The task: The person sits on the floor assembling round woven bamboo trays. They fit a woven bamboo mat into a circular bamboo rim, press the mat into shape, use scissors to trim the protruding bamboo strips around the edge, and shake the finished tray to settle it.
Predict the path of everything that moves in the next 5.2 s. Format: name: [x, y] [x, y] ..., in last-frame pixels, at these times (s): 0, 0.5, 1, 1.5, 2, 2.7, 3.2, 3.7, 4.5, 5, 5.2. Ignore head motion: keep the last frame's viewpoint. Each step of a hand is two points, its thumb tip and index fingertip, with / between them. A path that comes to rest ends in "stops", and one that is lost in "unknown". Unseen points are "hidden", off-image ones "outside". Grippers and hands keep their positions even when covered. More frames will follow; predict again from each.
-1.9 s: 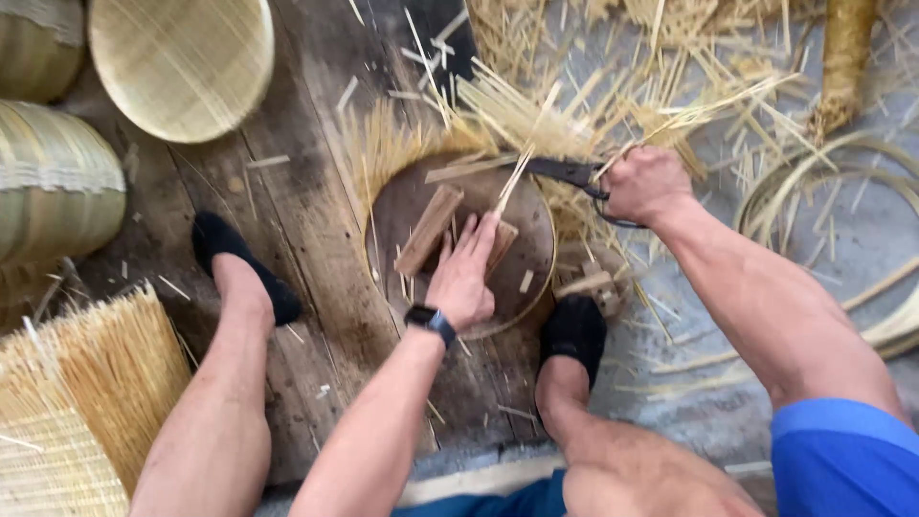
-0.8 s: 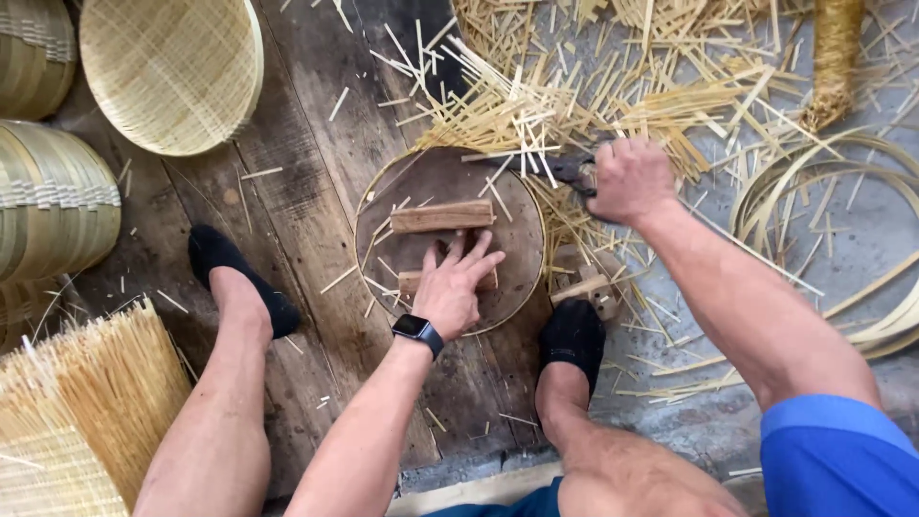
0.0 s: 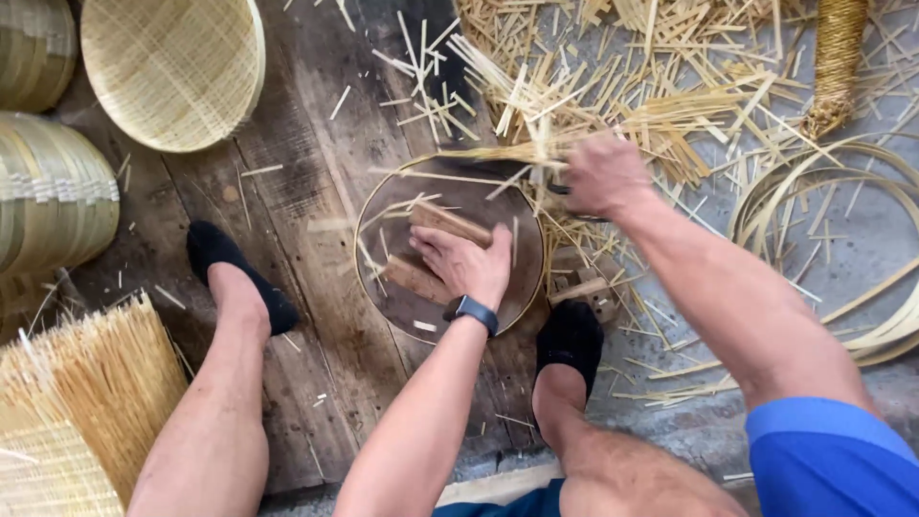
large black scissors: [553, 175] [537, 177] [683, 237] [707, 78] [636, 153] stops
round woven bamboo tray: [449, 248] [460, 256] [463, 270] [459, 270] [480, 278] [477, 271] [481, 280] [473, 237] [421, 235] [412, 220] [413, 222]
round wooden mold with two handles: [449, 250] [460, 256] [463, 271] [459, 273] [480, 280] [476, 274] [479, 283] [471, 240] [420, 239] [442, 254] [464, 253]
left hand: [500, 225]/[412, 229] [520, 275]/[441, 224] [437, 211]/[403, 178] [446, 198]/[434, 178] [519, 190]/[507, 190] [392, 246]/[384, 241] [399, 240]/[392, 238] [410, 274]/[420, 283] [383, 287]/[376, 259] [381, 250]/[366, 207] [388, 251]/[381, 204]
right hand: [587, 178]/[593, 162] [577, 188]/[593, 166] [659, 231]/[690, 238] [685, 116]/[717, 127] [563, 255]/[567, 247] [566, 273]/[567, 266] [572, 265]/[577, 268] [562, 265]/[561, 276] [489, 238]/[516, 189] [438, 249]/[447, 219] [480, 257]/[481, 228]

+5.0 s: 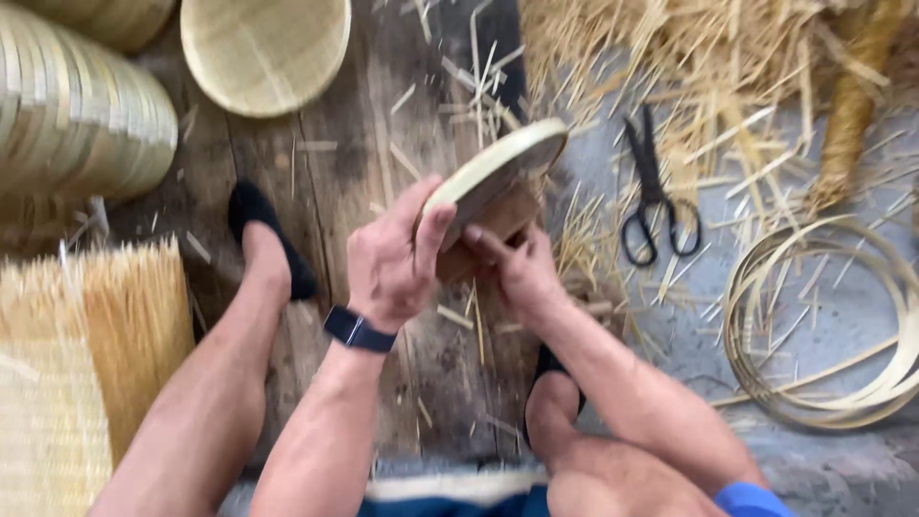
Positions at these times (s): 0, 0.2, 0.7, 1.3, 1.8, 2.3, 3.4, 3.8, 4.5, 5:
round woven bamboo tray: [491, 169] [495, 169] [357, 169] [437, 222] [417, 150] [213, 21] [225, 48] stops
round wooden mold with two handles: [491, 218] [506, 225] [513, 246] [466, 243] [425, 240] [425, 240] [425, 240] [425, 240] hidden hidden
square woven bamboo mat: [43, 416] [43, 416] [43, 416] [43, 416] [43, 416] [43, 416] outside outside [442, 220] [444, 223]
left hand: [446, 201]/[432, 167] [457, 198]/[447, 166] [213, 101]/[261, 145] [462, 189]/[436, 167] [419, 262]/[432, 239] [286, 109]/[291, 87] [135, 284]/[88, 230] [158, 314]/[128, 264] [414, 333]/[432, 307] [411, 272]/[368, 240]
right hand: [476, 225]/[482, 205] [506, 243]/[507, 221] [543, 291]/[529, 266] [550, 323]/[537, 311] [556, 307]/[544, 297] [588, 315]/[574, 305] [576, 299]/[563, 290] [574, 294]/[561, 285] [636, 211]/[569, 227] [566, 229]/[597, 199]

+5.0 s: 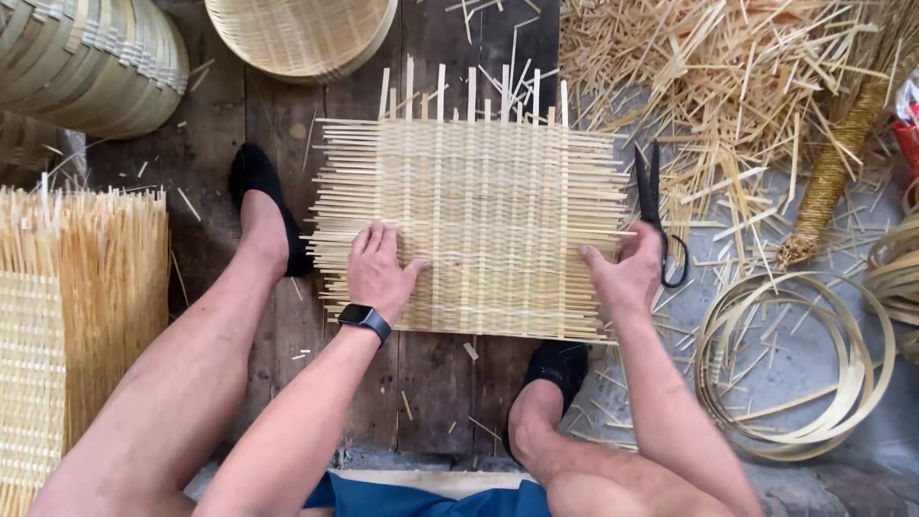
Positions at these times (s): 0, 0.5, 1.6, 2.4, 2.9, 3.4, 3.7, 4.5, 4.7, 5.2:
circular bamboo rim: hidden hidden outside [502, 428] [509, 422] [503, 402] [495, 380] [400, 155] [415, 173] [468, 246]
left hand: [425, 265]/[388, 224] [466, 302]/[474, 236] [729, 318]/[750, 274] [382, 335]/[370, 411] [353, 314]/[384, 393] [398, 308]/[410, 352] [377, 285]/[397, 334] [277, 265]/[322, 306] [301, 259]/[338, 292] [312, 204]/[326, 246]
right hand: [588, 251]/[622, 229] [542, 266]/[572, 234] [788, 316]/[843, 316] [397, 398]/[413, 381] [402, 386]/[434, 365] [472, 298]/[527, 280] [497, 240]/[538, 252] [548, 291]/[503, 321] [556, 296]/[515, 323] [660, 227]/[637, 271]

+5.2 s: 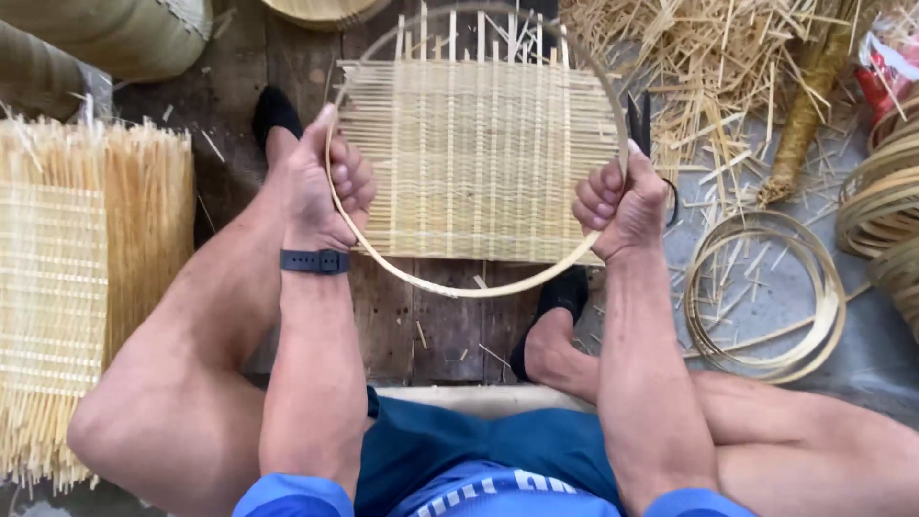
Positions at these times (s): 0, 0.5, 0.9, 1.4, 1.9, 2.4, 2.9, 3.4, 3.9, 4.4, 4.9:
square woven bamboo mat: [481, 158] [481, 158] [481, 158] [481, 158] [481, 158] [481, 158] [460, 158] [483, 146] [470, 151] [460, 170] [481, 185]
circular bamboo rim: [477, 149] [470, 131] [468, 153] [463, 153] [469, 160] [472, 158] [464, 166] [490, 159] hidden hidden hidden
left hand: [325, 119]/[340, 158] [322, 137]/[352, 158] [371, 152]/[370, 149] [377, 168]/[372, 161] [383, 178]/[375, 173] [385, 181]/[377, 174] [416, 124]/[397, 105] [479, 73]/[482, 66] [464, 67]/[454, 86] [449, 94]/[437, 104] [423, 121]/[412, 127]
right hand: [637, 143]/[620, 183] [609, 152]/[575, 156] [561, 149]/[565, 140] [547, 160]/[552, 153] [554, 165]/[562, 158] [558, 159]/[564, 154] [461, 227]/[483, 146] [455, 245]/[454, 185] [487, 75]/[489, 80] [522, 93]/[526, 107] [429, 102]/[447, 110]

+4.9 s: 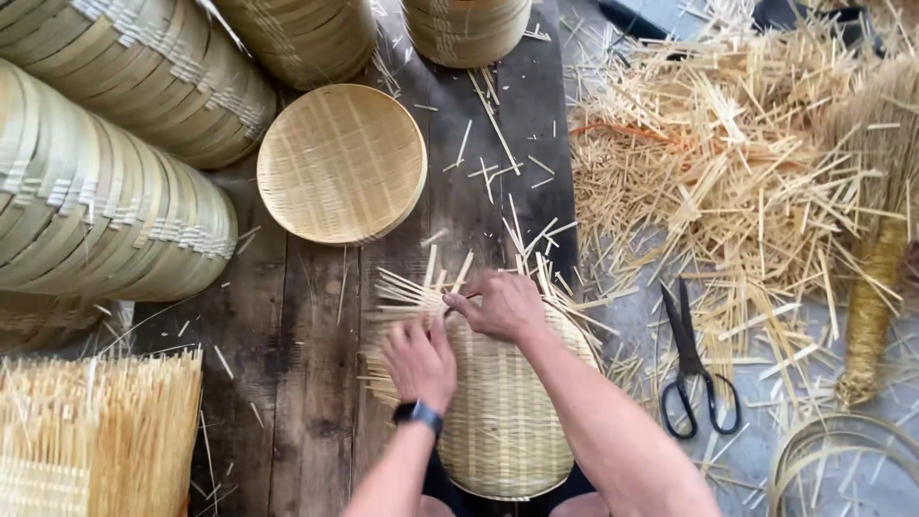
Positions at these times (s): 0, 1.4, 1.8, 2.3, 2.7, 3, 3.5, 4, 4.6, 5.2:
large black scissors: [691, 363] [691, 363] [645, 353] [654, 379] [654, 450] [618, 422] [593, 375] [588, 373] [635, 433] [629, 424]
round wooden mold with two handles: hidden [546, 377] [485, 413] [495, 404] [491, 377] [494, 375] [498, 392] [497, 397] [501, 387] [498, 386]
square woven bamboo mat: [503, 388] [547, 394] [486, 415] [496, 405] [492, 380] [494, 378] [499, 393] [498, 398] [502, 388] [497, 386]
circular bamboo rim: hidden [550, 400] [486, 415] [495, 405] [491, 379] [495, 377] [499, 394] [499, 399] [503, 388] [500, 387]
left hand: [440, 314]/[430, 313] [534, 461]/[526, 444] [442, 459]/[458, 449] [522, 460]/[531, 355] [527, 416]/[515, 327] [545, 392]/[492, 320] [547, 403]/[490, 330] [548, 416]/[496, 338] [548, 407]/[495, 334] [540, 402]/[482, 335]
right hand: [447, 300]/[466, 299] [641, 420]/[627, 420] [653, 410]/[680, 394] [646, 421]/[645, 413] [653, 480]/[676, 480] [611, 453]/[641, 438] [622, 413]/[637, 396] [598, 404]/[628, 375] [627, 463]/[649, 456] [629, 453]/[656, 438]

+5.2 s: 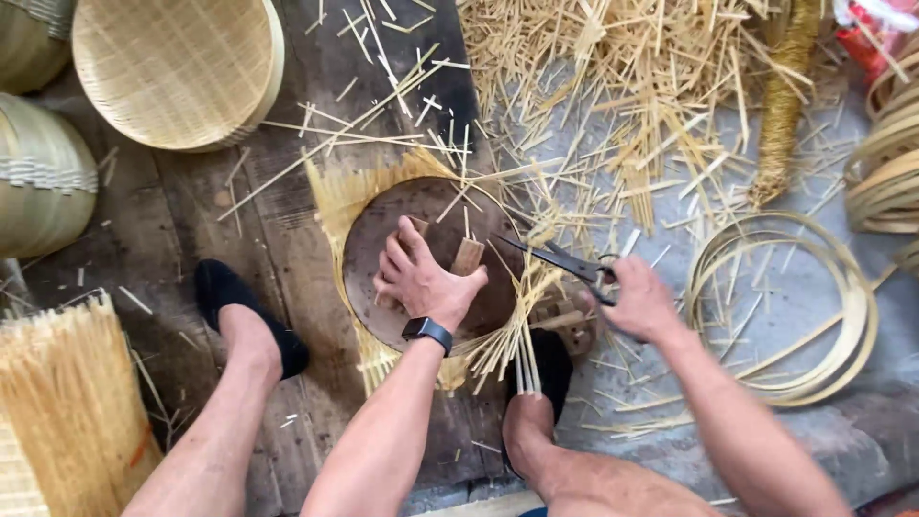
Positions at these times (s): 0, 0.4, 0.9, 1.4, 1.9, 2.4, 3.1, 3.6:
large black scissors: [582, 270] [609, 284] [580, 269] [548, 248] [538, 230] [537, 223] [533, 230] [514, 223]
round wooden mold with two handles: [431, 264] [423, 262] [430, 264] [433, 268] [434, 269] [434, 276] [433, 288] [432, 291]
square woven bamboo mat: [428, 264] [420, 265] [427, 267] [430, 270] [431, 269] [432, 277] [426, 288] [423, 291]
circular bamboo rim: [431, 264] [423, 264] [430, 266] [433, 268] [434, 269] [434, 276] [433, 288] [432, 291]
left hand: [480, 270]/[400, 217] [472, 273]/[400, 213] [479, 285]/[414, 213] [479, 287]/[418, 215] [481, 288]/[421, 216] [468, 309]/[437, 223] [449, 233]/[357, 263] [469, 262]/[386, 236]
right hand: [584, 297]/[611, 277] [613, 313]/[636, 303] [580, 289]/[611, 278] [562, 260]/[585, 256] [560, 234]/[578, 223] [568, 222]/[577, 218] [550, 238]/[577, 232] [530, 236]/[559, 228]

